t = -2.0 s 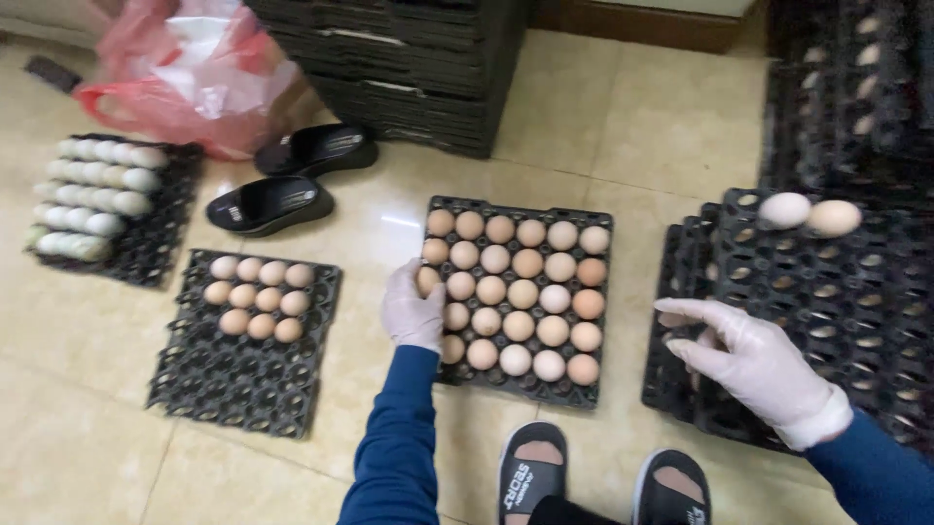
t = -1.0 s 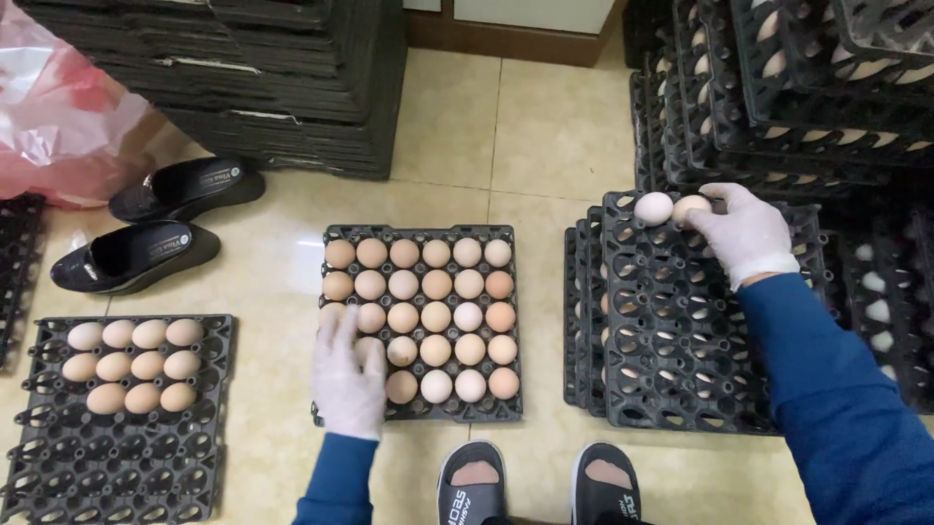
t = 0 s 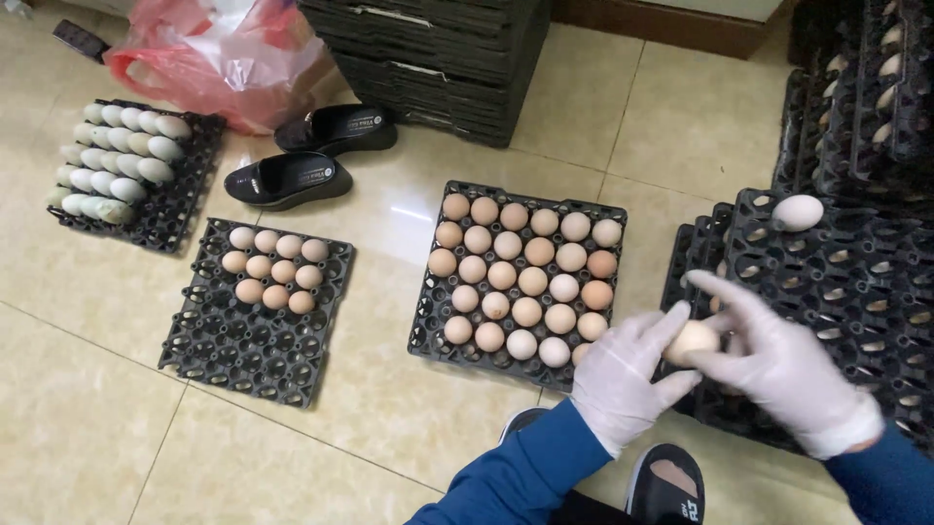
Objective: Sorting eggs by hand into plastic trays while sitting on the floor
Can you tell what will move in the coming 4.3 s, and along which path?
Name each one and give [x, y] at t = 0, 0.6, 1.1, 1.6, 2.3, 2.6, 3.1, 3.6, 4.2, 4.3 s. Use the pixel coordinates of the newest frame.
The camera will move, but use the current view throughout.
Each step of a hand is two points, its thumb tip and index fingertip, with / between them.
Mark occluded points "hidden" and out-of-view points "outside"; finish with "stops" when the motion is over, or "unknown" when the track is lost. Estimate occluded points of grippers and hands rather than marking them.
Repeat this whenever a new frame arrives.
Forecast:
beige egg: [690, 343] [522, 337] [434, 281] [437, 288] stops
pale pinkish-white egg: [797, 213] [797, 213] [797, 213] [797, 213] [805, 202] [836, 193] [644, 335] [560, 343] [433, 309] [433, 309]
left hand: [691, 378]/[680, 307] [537, 354]/[516, 309] [447, 290]/[428, 263] [446, 299]/[431, 271] [520, 337]/[513, 298] [576, 351]/[586, 306] [640, 364]/[632, 302] [569, 356]/[556, 312] [448, 316]/[424, 292] [451, 313]/[425, 291]
right hand: [696, 366]/[696, 278] [648, 395]/[638, 327] [683, 364]/[673, 312] [829, 241]/[845, 212] [794, 204]/[809, 199] [823, 203]/[850, 177] [644, 355]/[644, 283] [630, 375]/[614, 299] [636, 365]/[621, 323] [637, 364]/[620, 321]

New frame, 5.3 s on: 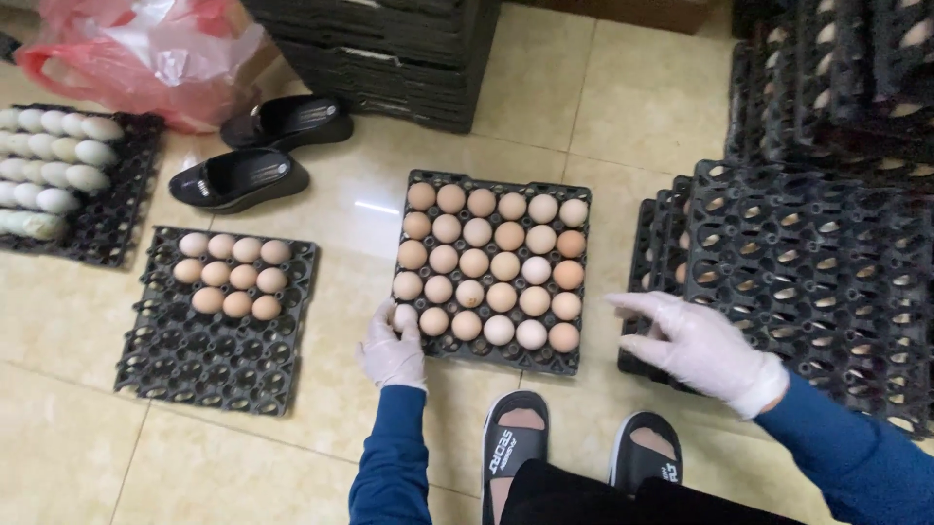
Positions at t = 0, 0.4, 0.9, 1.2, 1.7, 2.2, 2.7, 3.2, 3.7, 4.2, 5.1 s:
black plastic egg tray: [810, 287] [810, 287] [819, 303] [806, 312] [808, 291] [803, 281] [826, 278] [619, 251] [518, 249] [502, 256] [501, 274]
left hand: [414, 311]/[392, 304] [386, 400]/[342, 371] [418, 394]/[385, 338] [422, 385]/[387, 334] [417, 407]/[375, 362] [431, 428]/[391, 375] [429, 477]/[396, 428] [474, 382]/[420, 323] [428, 299]/[414, 276] [393, 291]/[396, 259] [382, 402]/[374, 381]
right hand: [627, 348]/[613, 303] [819, 315]/[829, 271] [890, 382]/[910, 350] [889, 383]/[908, 355] [931, 413]/outside [894, 375]/[876, 379] [933, 380]/[926, 371] [759, 356]/[743, 336] [613, 323]/[624, 320] [586, 339]/[588, 343] [593, 415]/[574, 380]

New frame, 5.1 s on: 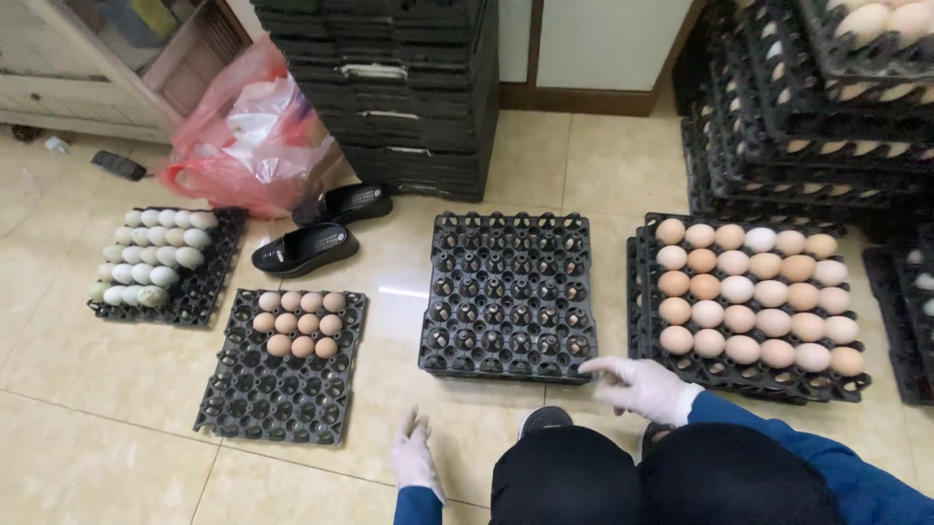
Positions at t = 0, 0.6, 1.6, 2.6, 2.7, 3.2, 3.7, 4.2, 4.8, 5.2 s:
light brown egg: [676, 340] [676, 340] [676, 340] [676, 340] [676, 340] [676, 340] [686, 346] [672, 355] [585, 338] [580, 360]
left hand: [424, 425]/[416, 410] [458, 445]/[456, 419] [487, 432]/[490, 407] [519, 366]/[532, 357] [524, 355]/[514, 331] [557, 360]/[546, 328] [589, 365]/[594, 343] [655, 363]/[642, 331] [609, 350]/[588, 316] [585, 377]/[585, 336]
right hand: [601, 396]/[583, 374] [678, 466]/[639, 409] [681, 421]/[659, 378] [773, 328]/[770, 299] [819, 328]/[817, 301] [752, 375]/[752, 343] [695, 352]/[690, 334] [675, 375]/[676, 338] [661, 365]/[654, 319] [694, 347]/[693, 318]

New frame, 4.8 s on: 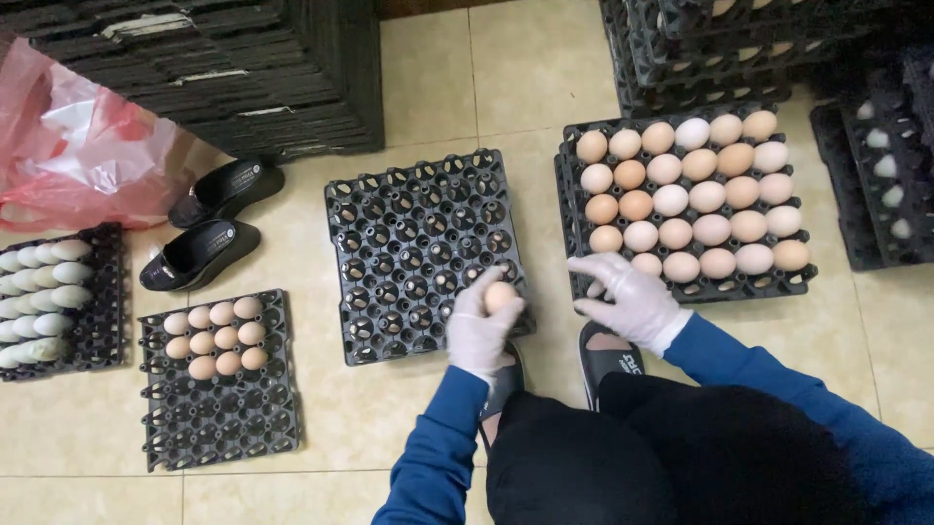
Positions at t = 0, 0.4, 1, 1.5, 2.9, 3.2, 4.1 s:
light brown egg: [499, 298] [504, 316] [502, 322] hidden [502, 323] stops
light brown egg: hidden hidden [637, 271] [642, 274] [494, 284] [490, 290] [492, 291]
light brown egg: [645, 265] [645, 265] [645, 265] [645, 265] [645, 265] [645, 265] [684, 270]
left hand: [525, 305]/[500, 271] [513, 331]/[505, 289] [509, 334]/[506, 299] [541, 336]/[551, 311] [509, 286]/[492, 254] [503, 294]/[492, 262] [546, 293]/[548, 255]
right hand: [583, 308]/[569, 259] [617, 277]/[612, 245] [637, 288]/[635, 258] [644, 290]/[642, 260] [631, 265]/[627, 220] [703, 263]/[710, 241] [682, 291]/[689, 252]

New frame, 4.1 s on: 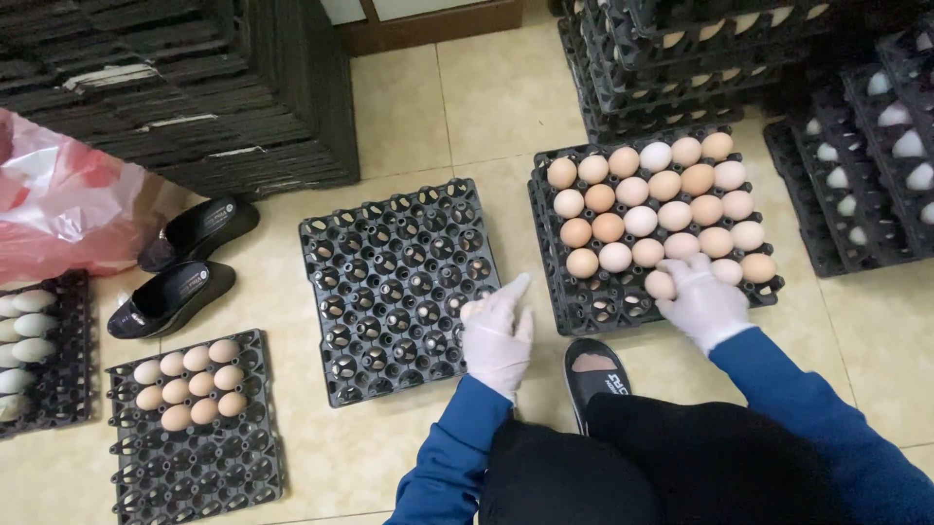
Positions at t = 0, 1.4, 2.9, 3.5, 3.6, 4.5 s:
light brown egg: [661, 284] [459, 276] [473, 287] stops
pinkish egg: [690, 277] [690, 277] [598, 280] [458, 245] [458, 248] [468, 259]
left hand: [529, 312]/[528, 275] [463, 276]/[451, 255] [602, 308]/[599, 256] [477, 251]/[454, 222] [472, 253]/[453, 226] [485, 254]/[468, 217]
right hand: [661, 304]/[666, 266] [699, 281]/[701, 257] [586, 304]/[583, 231] [643, 268]/[651, 227] [674, 255]/[686, 218] [724, 274]/[748, 279]

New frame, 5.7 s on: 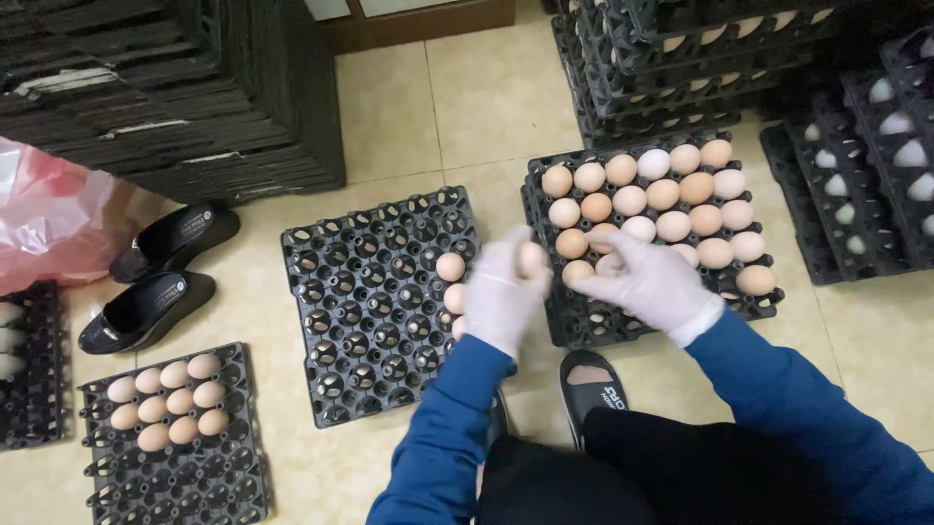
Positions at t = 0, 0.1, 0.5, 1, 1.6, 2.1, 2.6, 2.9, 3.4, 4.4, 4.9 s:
pale beige egg: [530, 260] [480, 241] [444, 228] [446, 230] [442, 241] stops
tan egg: [754, 280] [754, 280] [754, 280] [760, 276] [765, 282] [640, 280] [541, 262] [452, 212] [426, 201] [429, 215] [429, 215]
cream egg: [746, 246] [746, 246] [746, 246] [746, 246] [746, 246] [746, 246] [746, 246] [746, 246] [746, 246] [749, 247] [696, 263]
left hand: [541, 272]/[523, 229] [499, 249]/[472, 211] [454, 237]/[433, 208] [453, 242]/[437, 210] [452, 243]/[428, 206] [635, 307]/[641, 238] [547, 278]/[541, 228] [460, 223]/[444, 188] [436, 215]/[418, 189] [446, 224]/[425, 191] [588, 304]/[587, 257]
right hand: [584, 284]/[591, 240] [607, 268]/[613, 239] [747, 240]/[761, 218] [750, 279]/[777, 255] [755, 285]/[787, 252] [635, 296]/[638, 214] [571, 289]/[582, 211] [634, 261]/[627, 211] [797, 251]/[807, 230] [742, 260]/[766, 224] [695, 273]/[718, 213]

